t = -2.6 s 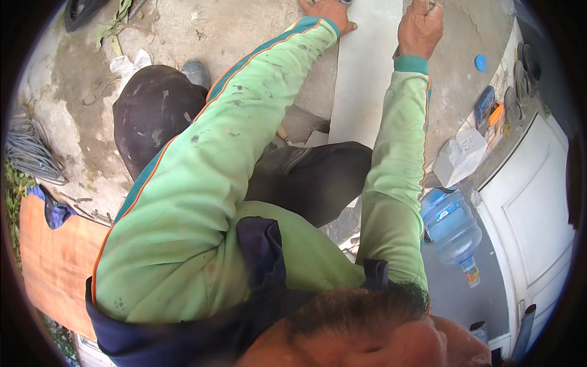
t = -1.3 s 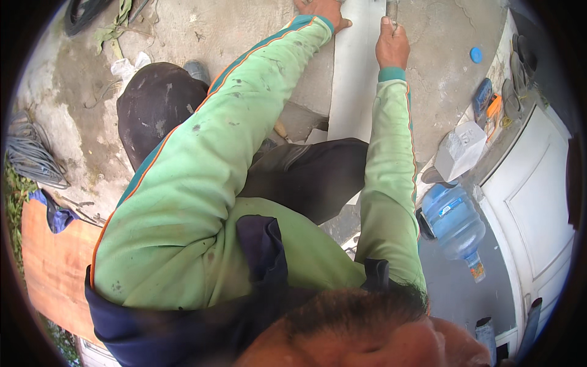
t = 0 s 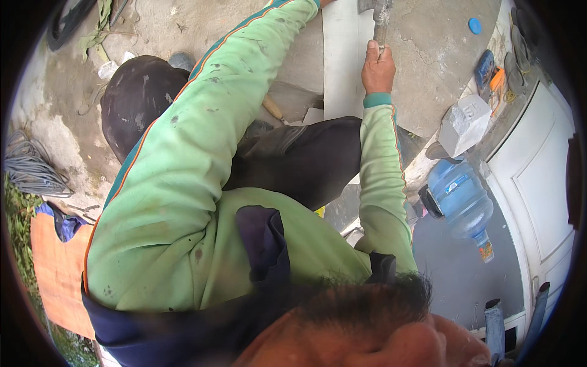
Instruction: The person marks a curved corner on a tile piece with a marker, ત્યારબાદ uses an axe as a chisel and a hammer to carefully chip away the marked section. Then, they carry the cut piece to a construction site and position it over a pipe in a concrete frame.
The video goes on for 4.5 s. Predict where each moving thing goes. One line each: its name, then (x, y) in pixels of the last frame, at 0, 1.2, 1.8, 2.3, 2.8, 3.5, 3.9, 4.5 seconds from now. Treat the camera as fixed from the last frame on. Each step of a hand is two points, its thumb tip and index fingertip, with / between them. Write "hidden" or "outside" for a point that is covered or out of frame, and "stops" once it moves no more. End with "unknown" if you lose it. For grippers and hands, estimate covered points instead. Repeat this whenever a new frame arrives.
metal-handled axe: (381, 28) (430, 64) (420, 72) stops
wider grey-white tile strip: (338, 50) (342, 52) (340, 22) (326, 26) (325, 32) (329, 49) (321, 49) (324, 51)
narrower grey-white tile strip: (358, 50) (372, 55) (375, 14) (355, 18) (348, 43) (357, 61) (347, 61) (344, 62)
left hand: outside outside outside (336, 2)/outside (334, 1)/outside outside (334, 25)/(322, 5) (333, 13)/outside
right hand: (374, 42)/(377, 51) (419, 81)/(428, 89) (360, 22)/(383, 18) (344, 22)/(373, 19) (343, 22)/(373, 19) (355, 46)/(372, 36) (347, 33)/(366, 31) (345, 27)/(371, 29)

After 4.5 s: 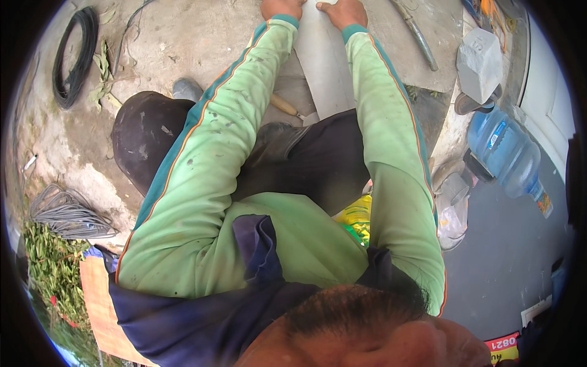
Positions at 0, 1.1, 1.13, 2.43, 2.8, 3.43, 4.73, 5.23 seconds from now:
wider grey-white tile strip: (313, 35) (301, 30) (301, 30) (307, 24) (306, 7) hidden hidden hidden
narrower grey-white tile strip: (336, 39) (329, 30) (329, 30) (305, 61) (326, 71) hidden hidden hidden
left hand: outside (308, 9)/(282, 13) (308, 9)/(282, 13) outside outside unknown
right hand: (321, 5)/outside (315, 2)/outside (315, 2)/outside (401, 37)/(411, 34) (375, 45)/(398, 29) unknown

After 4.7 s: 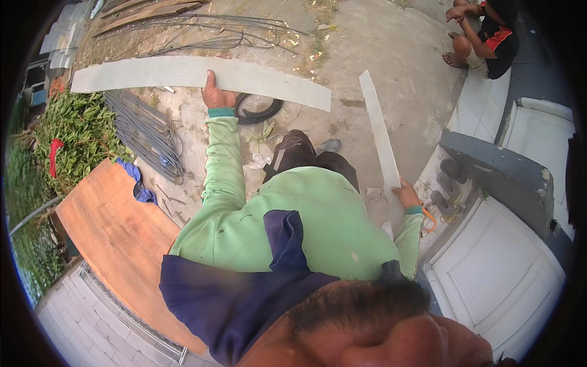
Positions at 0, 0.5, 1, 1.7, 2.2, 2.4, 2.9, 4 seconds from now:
wider grey-white tile strip: (204, 72) (165, 24) outside outside outside outside outside outside
narrower grey-white tile strip: (381, 138) (392, 78) (397, 12) outside outside outside outside hidden
left hand: (209, 71)/(215, 59) (191, 11)/(183, 7) outside outside outside outside outside unknown
right hand: (394, 189)/(393, 176) (405, 110)/(403, 103) (402, 36)/(401, 34) outside outside outside outside unknown

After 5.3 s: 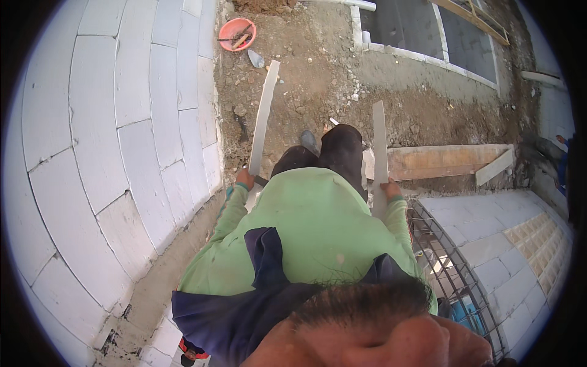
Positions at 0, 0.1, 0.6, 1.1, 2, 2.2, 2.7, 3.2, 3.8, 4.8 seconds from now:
wider grey-white tile strip: (260, 133) (262, 121) (278, 52) (276, 4) outside outside outside outside outside outside
narrower grey-white tile strip: (380, 158) (380, 152) (380, 114) (376, 92) (359, 41) (342, 35) (332, 17) (313, 31) (320, 14) (320, 14)
left hand: (254, 176)/(251, 171) (256, 164)/(253, 159) (277, 81)/(273, 78) (268, 24)/(264, 21) outside outside outside outside outside outside
right hand: (380, 184)/(380, 177) (383, 176)/(382, 169) (395, 140)/(396, 133) (391, 100)/(390, 101) (334, 22)/(335, 30) (325, 13)/(325, 20) outside/(322, 4) (287, 6)/(285, 16) outside outside

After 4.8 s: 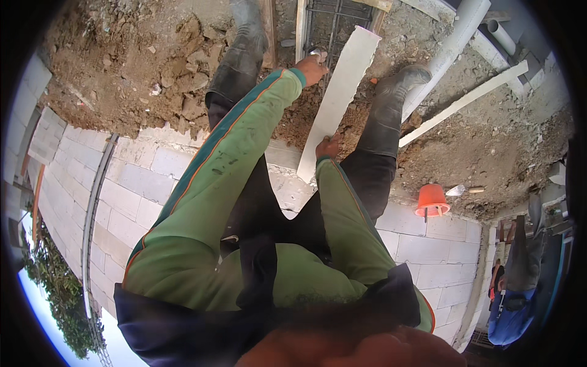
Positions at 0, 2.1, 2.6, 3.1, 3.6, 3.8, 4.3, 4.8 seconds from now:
wider grey-white tile strip: (338, 96) (411, 146) (313, 142) (298, 129) (317, 103) (316, 113) (290, 130) (283, 135)
right hand: (326, 135)/(332, 133) (329, 212)/(344, 206) (296, 185)/(306, 179) (298, 153)/(306, 146) (315, 130)/(326, 122) (312, 147)/(323, 140) (276, 158)/(287, 155) (271, 161)/(281, 157)

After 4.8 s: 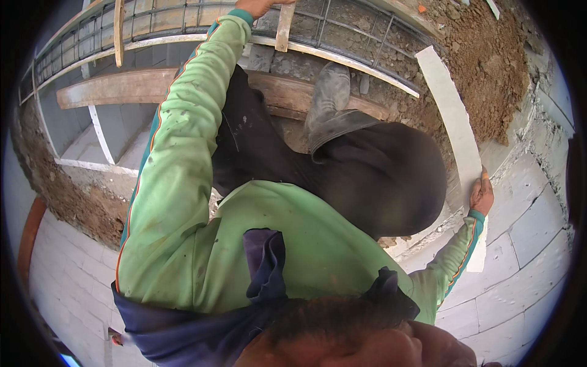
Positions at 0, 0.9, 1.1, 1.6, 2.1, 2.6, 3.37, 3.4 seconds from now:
wider grey-white tile strip: (463, 147) (463, 134) (453, 120) (400, 51) (385, 44) (372, 44) (409, 46) (406, 44)
left hand: outside outside outside (294, 59)/(268, 39) (293, 67)/(269, 35) (287, 71)/(271, 30) stops
right hand: (481, 179)/(484, 165) (486, 174)/(489, 161) (483, 154)/(485, 138) (441, 68)/(435, 51) (408, 43)/(399, 28) (386, 39)/(380, 26) (446, 61)/(445, 52) (443, 60)/(442, 51)

